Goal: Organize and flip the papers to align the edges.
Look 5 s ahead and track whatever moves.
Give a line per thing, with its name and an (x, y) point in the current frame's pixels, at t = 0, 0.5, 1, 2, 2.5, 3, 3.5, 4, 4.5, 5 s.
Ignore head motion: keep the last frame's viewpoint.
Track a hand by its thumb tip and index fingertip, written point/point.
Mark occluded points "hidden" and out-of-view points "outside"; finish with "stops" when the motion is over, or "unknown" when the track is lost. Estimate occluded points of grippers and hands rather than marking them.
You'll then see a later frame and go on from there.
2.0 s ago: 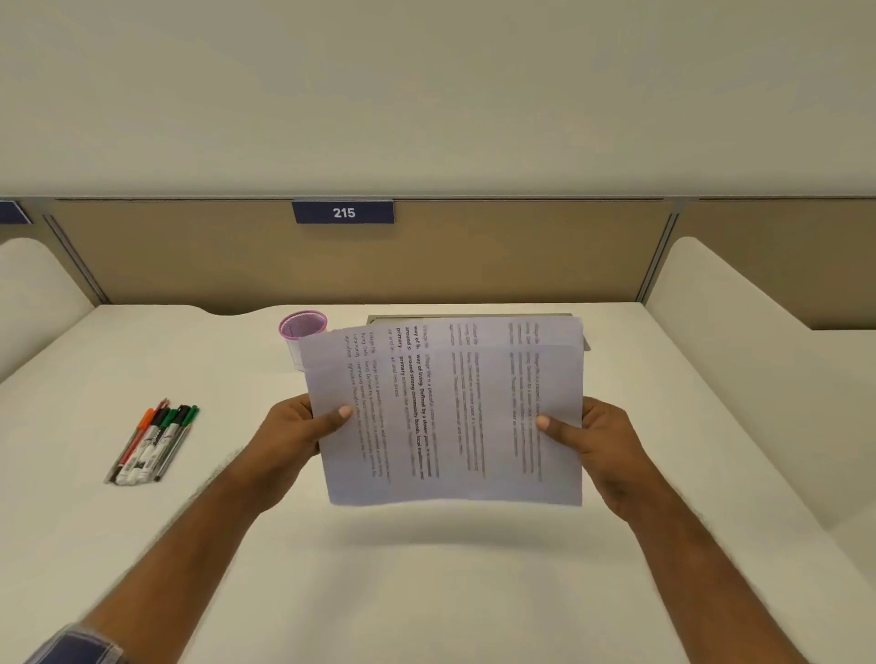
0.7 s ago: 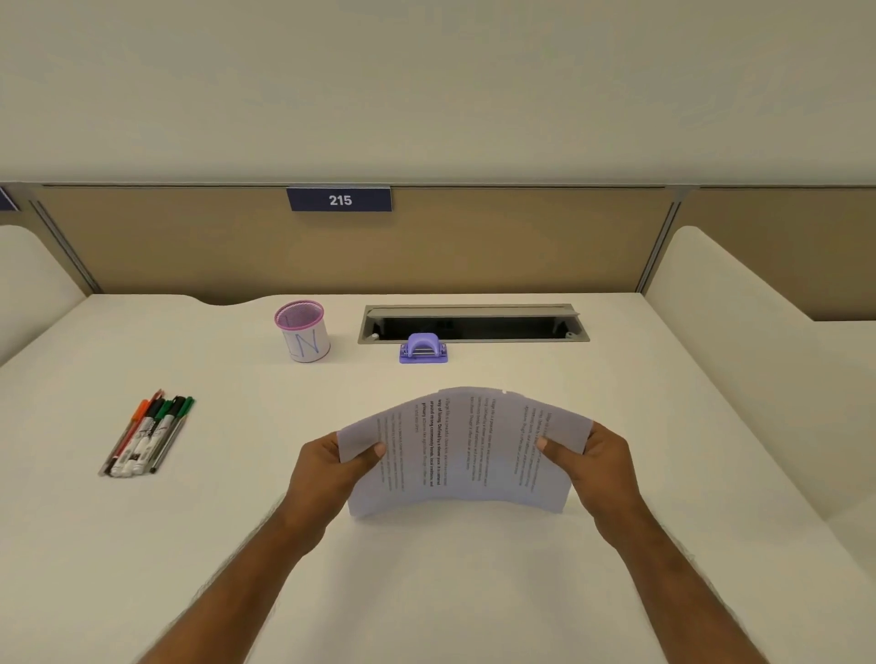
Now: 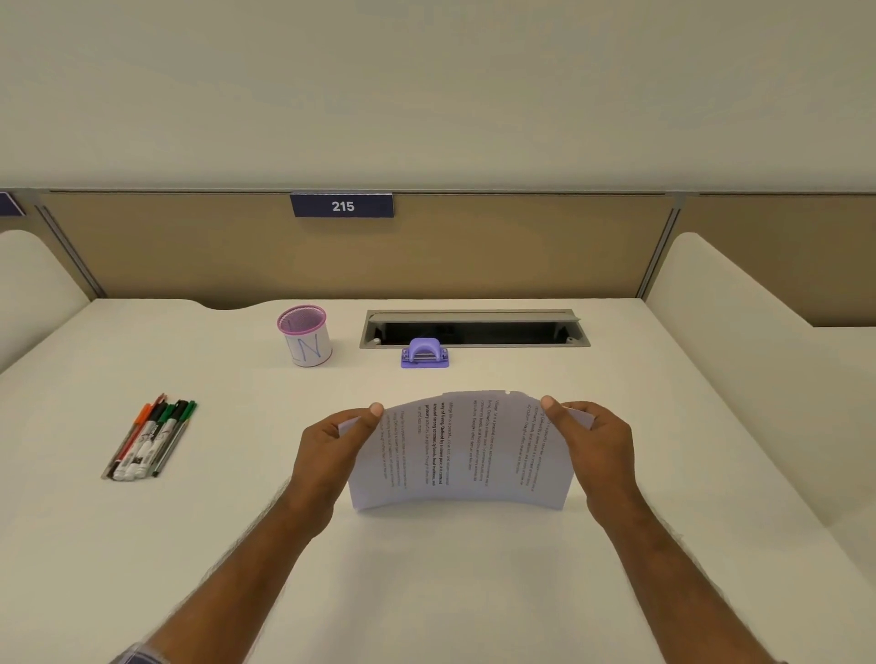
stack of printed papers: (461, 446) (454, 448) (431, 454) (438, 405) (446, 427) (456, 423) (459, 428) (453, 421) (441, 409) (463, 398)
left hand: (376, 402)/(392, 418) (381, 413)/(390, 419) (378, 382)/(380, 387) (397, 407)/(403, 393) (402, 410)/(405, 397) (401, 417)/(412, 413) (409, 437)/(415, 427) (396, 427)/(405, 423) (398, 371)/(421, 369) (361, 369)/(346, 336)
right hand: (549, 396)/(551, 416) (500, 404)/(516, 357) (490, 415)/(485, 417) (514, 422)/(502, 416) (508, 420)/(500, 406) (511, 423)/(503, 414) (512, 450)/(498, 433) (505, 454)/(508, 435) (511, 385)/(505, 364) (555, 396)/(551, 384)

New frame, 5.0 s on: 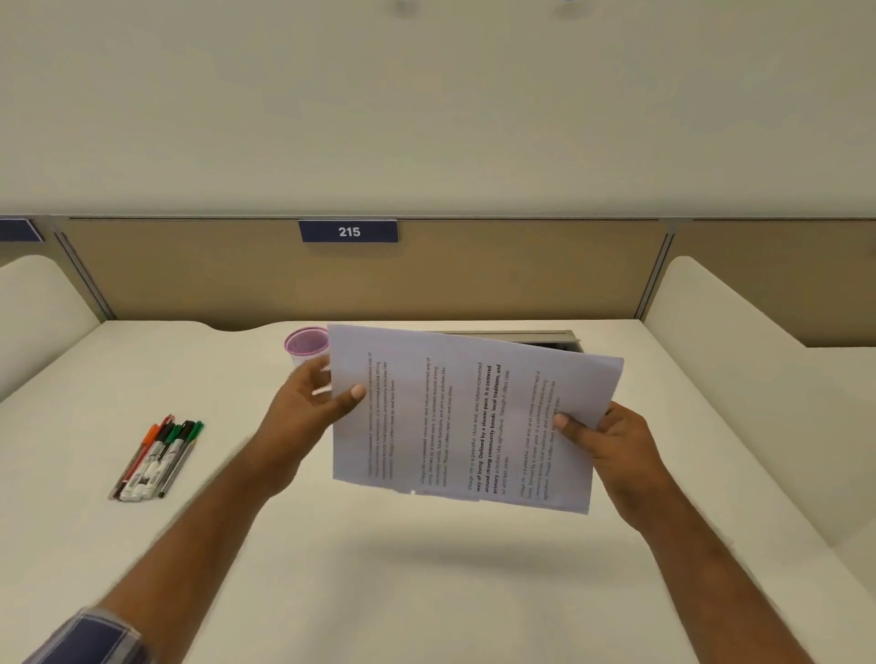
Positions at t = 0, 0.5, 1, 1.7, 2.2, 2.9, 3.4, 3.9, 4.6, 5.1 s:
stack of printed papers: (468, 418) (468, 446) (477, 441) (479, 479) (479, 473) (481, 476) (480, 469) (493, 440) (464, 442) (483, 475)
left hand: (370, 389)/(354, 357) (379, 432)/(377, 418) (384, 431)/(386, 420) (399, 458)/(399, 444) (398, 466)/(400, 457) (406, 496)/(405, 485) (400, 482)/(399, 473) (397, 483)/(391, 473) (421, 487)/(431, 473) (430, 501)/(441, 493)
right hand: (557, 415)/(553, 404) (552, 444)/(552, 433) (562, 444)/(564, 432) (561, 469)/(568, 451) (555, 477)/(562, 458) (558, 491)/(561, 474) (559, 490)/(558, 477) (548, 497)/(551, 475) (528, 504)/(530, 482) (543, 473)/(529, 473)

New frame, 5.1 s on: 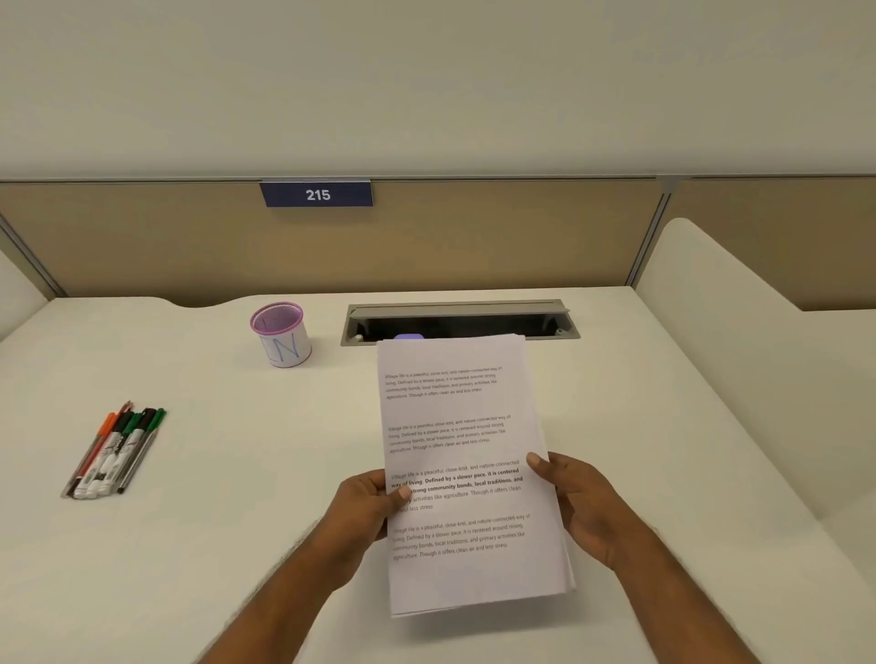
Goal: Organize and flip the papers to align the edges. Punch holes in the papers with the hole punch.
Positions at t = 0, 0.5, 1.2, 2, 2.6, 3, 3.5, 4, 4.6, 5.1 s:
stack of printed papers: (465, 463) (491, 450) (496, 449) (498, 447) (507, 491) (505, 502) (490, 510) (481, 514) stops
purple hole punch: (409, 338) (409, 338) (413, 346) (388, 391) (397, 513) (407, 518) stops
left hand: (409, 492)/(421, 483) (420, 456)/(413, 453) (410, 336)/(409, 320) (392, 378)/(389, 385) (392, 495)/(399, 503) (402, 497)/(410, 503) (396, 505)/(396, 519) (389, 473)/(384, 495) (412, 435)/(389, 442) (408, 441)/(386, 440)
right hand: (530, 460)/(515, 458) (527, 454)/(526, 450) (532, 451)/(533, 449) (534, 448)/(533, 447) (546, 495)/(544, 493) (546, 505)/(545, 501) (529, 512)/(529, 507) (522, 516)/(522, 511) stops

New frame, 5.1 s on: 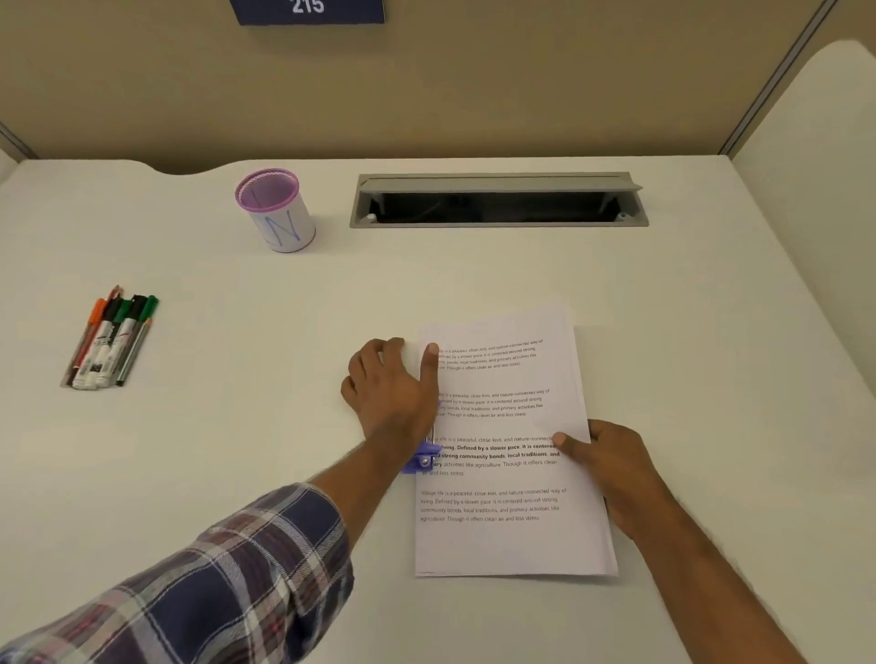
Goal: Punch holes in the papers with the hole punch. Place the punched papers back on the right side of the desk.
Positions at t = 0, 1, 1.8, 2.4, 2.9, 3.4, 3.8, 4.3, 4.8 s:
stack of printed papers: (505, 435) (503, 436) (533, 434) (587, 413) (646, 310) (677, 285) (657, 363) (651, 373) (648, 371)
purple hole punch: (422, 442) (428, 467) (456, 500) (543, 560) stops
left hand: (426, 349)/(402, 344) (421, 349)/(403, 351) (402, 413)/(371, 398) (441, 390)/(414, 373) (558, 304)/(559, 289) (576, 289)/(588, 273) (572, 339)/(580, 309) (573, 355)/(582, 338) (553, 377)/(565, 366)
right hand: (551, 437)/(551, 430) (551, 438)/(551, 432) (585, 442)/(583, 437) (650, 421)/(643, 409) (739, 347)/(725, 325) (770, 327)/(766, 307) (729, 365)/(733, 350) (729, 374)/(740, 358) (729, 388)/(740, 376)

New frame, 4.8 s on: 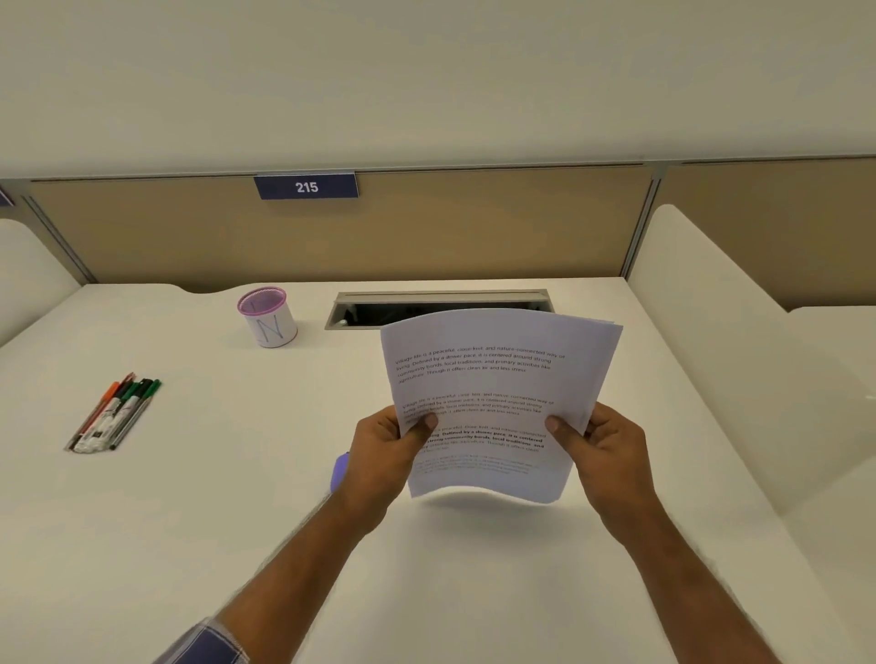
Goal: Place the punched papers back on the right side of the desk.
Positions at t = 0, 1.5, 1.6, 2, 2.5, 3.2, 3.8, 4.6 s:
stack of printed papers: (494, 408) (492, 367) (501, 367) (488, 403) (513, 391) (513, 433) (515, 441) (494, 386)
left hand: (431, 415)/(441, 408) (340, 381)/(355, 369) (316, 368)/(324, 360) (393, 363)/(396, 360) (409, 408)/(417, 395) (428, 444)/(427, 432) (403, 401)/(372, 378) (448, 443)/(460, 428)
right hand: (549, 419)/(548, 406) (558, 416)/(558, 391) (574, 416)/(568, 389) (577, 423)/(567, 402) (601, 425)/(600, 411) (590, 462)/(593, 439) (578, 472)/(579, 449) (545, 463)/(552, 429)

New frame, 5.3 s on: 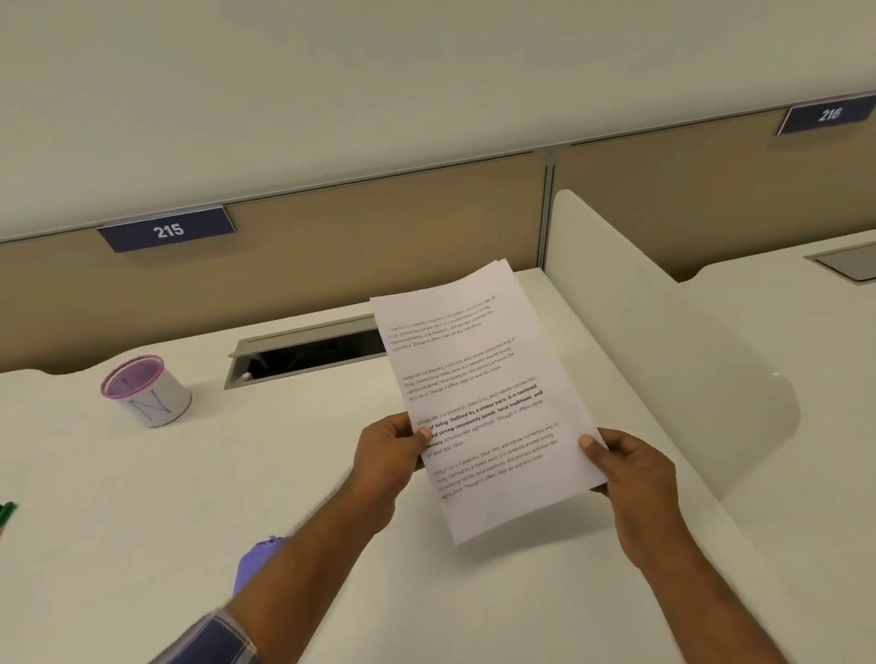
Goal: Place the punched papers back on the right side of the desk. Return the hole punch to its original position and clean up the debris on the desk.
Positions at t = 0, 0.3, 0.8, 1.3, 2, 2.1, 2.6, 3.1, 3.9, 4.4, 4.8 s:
stack of printed papers: (482, 397) (540, 374) (548, 386) (551, 389) (558, 380) stops
purple hole punch: (259, 564) (259, 564) (259, 564) (259, 564) (259, 564) (259, 564) (259, 564) (256, 594) (283, 522) (326, 407) (320, 371)
left hand: (426, 431)/(437, 420) (491, 394)/(481, 382) (502, 389)/(488, 377) (512, 394)/(489, 380) (361, 433)/(343, 410) (314, 453)/(298, 427) (222, 544)/(209, 504) (218, 546)/(208, 500) (228, 488)/(221, 450) (238, 483)/(227, 444) (237, 481)/(226, 442)
right hand: (583, 441)/(581, 434) (631, 408)/(632, 401) (627, 407)/(621, 409) (619, 405)/(647, 395) (496, 451)/(517, 421) (464, 462)/(484, 428) (305, 570)/(312, 494) (242, 643)/(240, 551) (252, 563)/(285, 489) (288, 421)/(331, 396) (286, 379)/(335, 361)

